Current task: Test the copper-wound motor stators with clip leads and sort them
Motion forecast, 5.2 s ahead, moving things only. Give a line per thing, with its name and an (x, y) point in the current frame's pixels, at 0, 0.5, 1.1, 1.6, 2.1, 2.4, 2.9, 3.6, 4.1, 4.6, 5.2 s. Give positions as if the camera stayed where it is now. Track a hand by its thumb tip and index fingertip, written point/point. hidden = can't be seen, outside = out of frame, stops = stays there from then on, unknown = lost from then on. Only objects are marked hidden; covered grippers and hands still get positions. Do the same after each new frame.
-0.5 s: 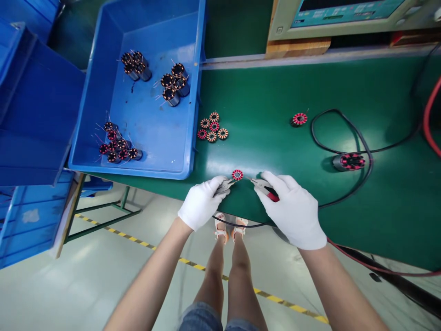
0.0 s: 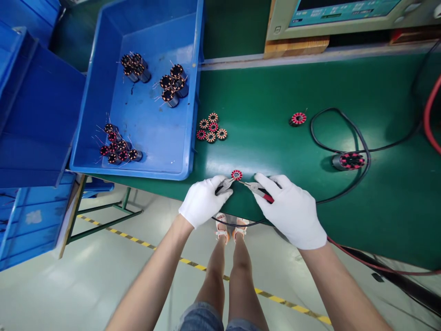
alligator clip with black lead: (225, 186) (224, 186) (225, 186) (225, 186) (225, 186) (226, 191) (221, 170) (221, 188) stops
alligator clip with red lead: (258, 190) (254, 176) (253, 176) (253, 173) (253, 174) (292, 154) (293, 127) (260, 183) (255, 182) (254, 182) (255, 190)
red-wound stator: (236, 175) (237, 175) (237, 176) (237, 175) (237, 175) (236, 176) (218, 143) stops
red-wound stator: (298, 119) (298, 119) (298, 119) (298, 119) (298, 119) (298, 119) (281, 131) (235, 180) stops
left hand: (227, 191)/(227, 182) (225, 191)/(227, 181) (228, 192)/(227, 184) (228, 192)/(227, 183) (227, 191)/(227, 184) (229, 196)/(230, 191) (231, 173)/(230, 171) (222, 193)/(225, 185) (227, 194)/(226, 187) stops
right hand: (259, 190)/(256, 176) (260, 177)/(250, 164) (258, 177)/(248, 164) (258, 175)/(250, 162) (259, 176)/(249, 162) (276, 154)/(279, 151) (274, 136)/(286, 132) (266, 183)/(257, 174) (261, 183)/(252, 173) (260, 182)/(252, 172) (262, 188)/(253, 179)

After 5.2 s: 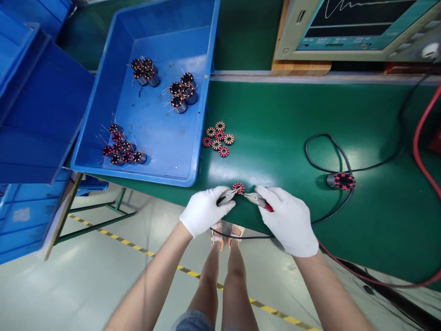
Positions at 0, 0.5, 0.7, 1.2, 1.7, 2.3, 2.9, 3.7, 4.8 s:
alligator clip with black lead: (227, 197) (227, 197) (227, 196) (226, 195) (227, 196) (227, 195) (227, 196) (270, 199) (301, 155)
alligator clip with red lead: (258, 200) (258, 200) (258, 200) (259, 199) (254, 181) (252, 178) (250, 177) (332, 221) outside
red-wound stator: (238, 188) (238, 188) (238, 189) (238, 188) (239, 189) (239, 187) (239, 188) (234, 189) (234, 155)
left hand: (230, 202)/(229, 194) (230, 202)/(229, 194) (230, 202)/(229, 194) (231, 202)/(230, 192) (231, 202)/(230, 195) (230, 202)/(229, 194) (231, 202)/(229, 194) (280, 200)/(271, 194) unknown
right hand: (264, 198)/(256, 189) (263, 197)/(256, 189) (264, 197)/(256, 188) (265, 197)/(256, 188) (266, 177)/(255, 174) (261, 171)/(255, 173) (259, 170)/(255, 173) (323, 209)/(328, 212) (236, 160)/(243, 139)

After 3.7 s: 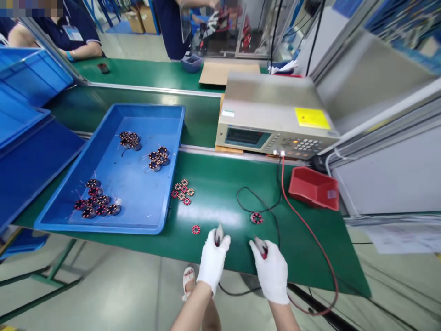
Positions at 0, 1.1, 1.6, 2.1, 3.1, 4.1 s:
alligator clip with black lead: (219, 235) (234, 202) stops
alligator clip with red lead: (261, 247) (297, 216) stops
red-wound stator: (196, 230) (196, 202) hidden hidden hidden hidden
bunch of small wound stators: (181, 189) (181, 189) (181, 189) (181, 189) (196, 211) (194, 207)
right hand: (253, 239)/(260, 241) (197, 207)/(202, 189) unknown

